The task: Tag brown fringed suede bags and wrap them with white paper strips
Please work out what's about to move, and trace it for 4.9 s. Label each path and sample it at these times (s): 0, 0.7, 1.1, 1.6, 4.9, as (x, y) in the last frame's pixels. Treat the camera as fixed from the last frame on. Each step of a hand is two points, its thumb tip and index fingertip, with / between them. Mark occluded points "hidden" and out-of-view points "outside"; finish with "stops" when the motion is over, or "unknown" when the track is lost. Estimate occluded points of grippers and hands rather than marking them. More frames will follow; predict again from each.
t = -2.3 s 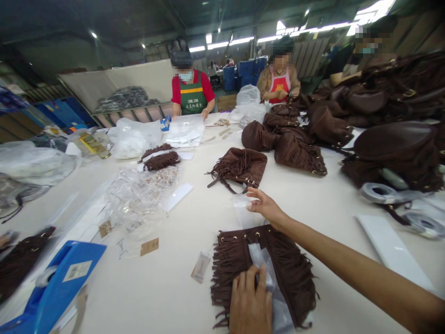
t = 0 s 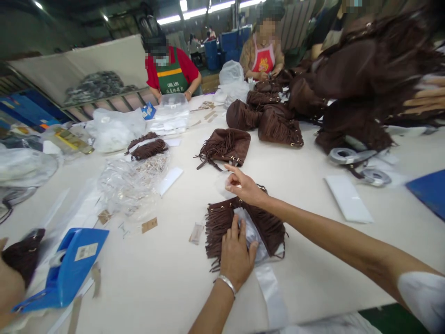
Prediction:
white paper strip: (240, 213) (242, 225) (245, 226) (244, 224) hidden
right hand: (228, 188)/(224, 167) (244, 222)/(242, 224) (251, 236)/(248, 237) (251, 241)/(251, 241) outside

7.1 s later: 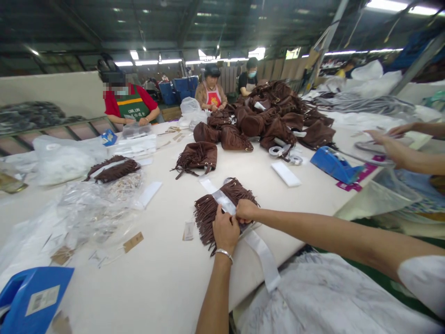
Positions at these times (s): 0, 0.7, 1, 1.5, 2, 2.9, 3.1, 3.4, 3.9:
brown fringed suede bag: (224, 210) (227, 207) (230, 208) (229, 205) (229, 203) (232, 205) (234, 205) (230, 213) (234, 209)
white paper strip: (226, 204) (229, 203) (231, 202) (228, 200) (229, 202) (231, 202) (235, 205) (233, 211) (233, 208)
left hand: (232, 219)/(233, 219) (232, 214)/(230, 214) (231, 213)/(232, 213) (229, 200)/(221, 190) (229, 202)/(219, 191) (229, 213)/(223, 201) (229, 220)/(221, 214) (247, 233)/(251, 235) (243, 221)/(243, 222)
right hand: (237, 218)/(239, 221) (244, 222)/(247, 214) (246, 200)/(246, 198) (234, 201)/(228, 187) (236, 202)/(230, 189) (239, 207)/(232, 194) (234, 192)/(228, 183) (219, 196)/(218, 192) (218, 193)/(222, 193)

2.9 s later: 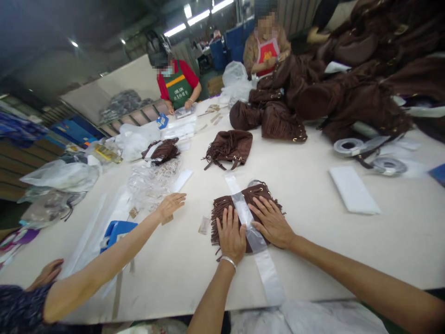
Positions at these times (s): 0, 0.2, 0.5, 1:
left hand: (241, 226)/(237, 211) (234, 240)/(229, 228) (252, 260)/(257, 263) (250, 247)/(251, 245)
right hand: (255, 223)/(250, 206) (249, 207)/(247, 192) (235, 203)/(238, 195) (233, 201)/(242, 198)

